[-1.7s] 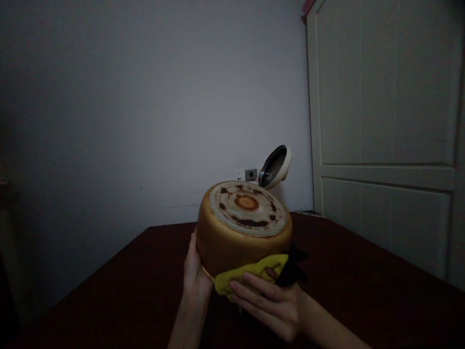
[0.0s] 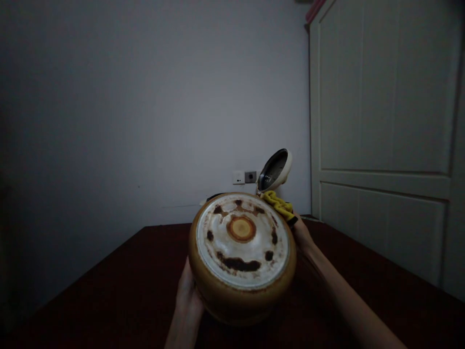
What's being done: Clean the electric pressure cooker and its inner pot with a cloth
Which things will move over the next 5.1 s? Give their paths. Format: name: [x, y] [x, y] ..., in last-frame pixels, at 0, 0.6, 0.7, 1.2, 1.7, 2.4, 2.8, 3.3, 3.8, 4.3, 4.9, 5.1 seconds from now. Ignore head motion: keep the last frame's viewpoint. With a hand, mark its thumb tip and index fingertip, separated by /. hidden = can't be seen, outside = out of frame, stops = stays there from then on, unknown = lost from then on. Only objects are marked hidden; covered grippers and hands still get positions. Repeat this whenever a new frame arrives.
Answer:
golden inner pot: [242, 257] [234, 241] [232, 244] [231, 251] [243, 266] [226, 261] [231, 265] [240, 270] [238, 263] [238, 265] [235, 266] [223, 262]
yellow and black cloth: [280, 207] [258, 275] [248, 272] [233, 235] [249, 204] [243, 252] [246, 223] [241, 223] [226, 218] [220, 221] [232, 215] [240, 241]
left hand: [203, 248]/[210, 240] [196, 243]/[203, 237] [193, 246]/[201, 241] [195, 257]/[206, 258] [199, 263]/[206, 260] [194, 263]/[203, 248] [196, 266]/[202, 255] [205, 264]/[211, 252] [204, 260]/[210, 250] [205, 260]/[209, 249] [201, 262]/[209, 255] [191, 262]/[197, 254]
right hand: [278, 210]/[270, 205] [264, 295]/[246, 289] [256, 298]/[231, 288] [235, 241]/[213, 235] [245, 202]/[242, 205] [237, 271]/[222, 255] [242, 231]/[232, 214] [235, 228]/[228, 214] [219, 224]/[213, 210] [211, 226]/[205, 211] [220, 219]/[220, 206] [232, 243]/[226, 227]

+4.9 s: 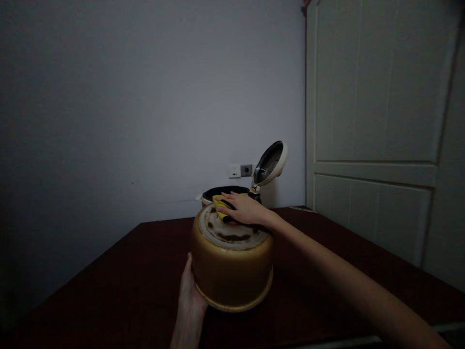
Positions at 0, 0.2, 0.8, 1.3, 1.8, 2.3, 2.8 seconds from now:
golden inner pot: [232, 257] [221, 253] [224, 253] [223, 253] [235, 258] [225, 249] [222, 241]
yellow and black cloth: [229, 207] [238, 232] [235, 234] [230, 245] [230, 201] [263, 215] [227, 252]
left hand: [199, 254]/[207, 247] [189, 254]/[195, 247] [193, 256]/[202, 248] [191, 253]/[197, 245] [195, 248]/[200, 241] [186, 252]/[189, 240] [189, 248]/[197, 238]
right hand: [217, 211]/[217, 199] [230, 234]/[223, 219] [226, 233]/[218, 223] [221, 249]/[211, 232] [221, 195]/[222, 199] [263, 211]/[254, 212] [219, 268]/[202, 256]

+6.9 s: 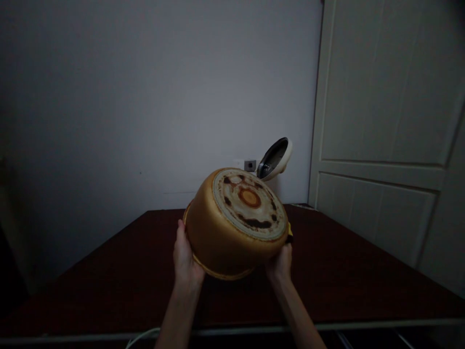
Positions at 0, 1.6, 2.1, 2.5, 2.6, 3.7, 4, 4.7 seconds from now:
golden inner pot: [236, 223] [246, 250] [238, 249] stops
yellow and black cloth: [289, 235] hidden hidden hidden hidden [261, 219] [262, 221] [268, 222]
left hand: [187, 223]/[196, 214] [235, 247]/[220, 258] [250, 269]/[235, 270] [246, 271]/[231, 264] [245, 272]/[230, 264] [247, 272]/[232, 263] [246, 274]/[232, 264] [248, 281]/[233, 265]

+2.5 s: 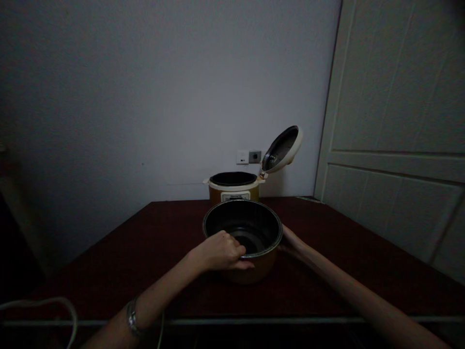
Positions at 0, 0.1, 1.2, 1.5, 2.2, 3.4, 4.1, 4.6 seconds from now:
yellow and black cloth: hidden hidden [267, 211] [268, 213] [274, 215] [210, 220] [214, 226] [205, 237]
left hand: [253, 265]/[237, 258] [252, 266]/[236, 257] [254, 265]/[238, 256] [253, 267]/[238, 257] [255, 276]/[239, 258] unknown

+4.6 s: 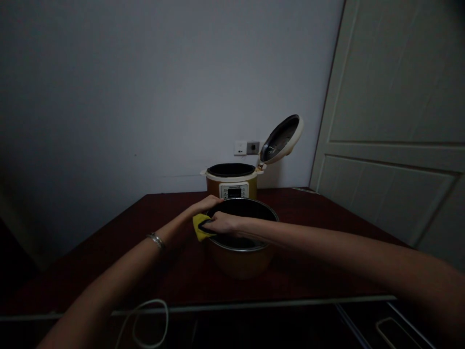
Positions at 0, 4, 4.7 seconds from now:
yellow and black cloth: [203, 228] [267, 218] [200, 217]
left hand: [225, 201]/[221, 208] [240, 257]/[200, 234] [240, 259]/[201, 235]
right hand: [201, 231]/[205, 235] [266, 222]/[265, 222] [201, 224]/[200, 213]

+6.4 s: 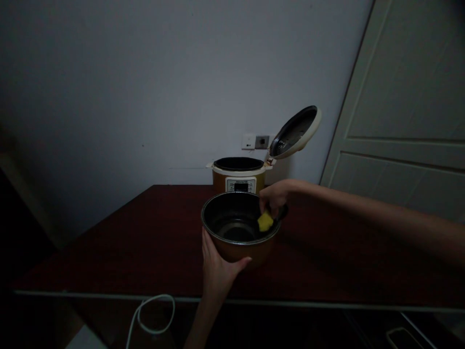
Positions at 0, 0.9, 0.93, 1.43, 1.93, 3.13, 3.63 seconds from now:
golden inner pot: [240, 232] [239, 231] [239, 231] [239, 232] [240, 231] [240, 231] [242, 216]
yellow and black cloth: [269, 220] [232, 235] [230, 234] [219, 190] [283, 196] [317, 239] [317, 239]
left hand: [245, 255]/[205, 226] [244, 254]/[205, 226] [244, 253]/[205, 226] [243, 254]/[204, 227] [245, 255]/[204, 227] [208, 208]/[208, 207] [196, 185]/[199, 189]
right hand: [274, 219]/[264, 221] [229, 241]/[233, 243] [223, 237]/[227, 240] [225, 194]/[221, 187] [280, 201]/[282, 198] [270, 212]/[269, 214] [284, 184]/[285, 187]

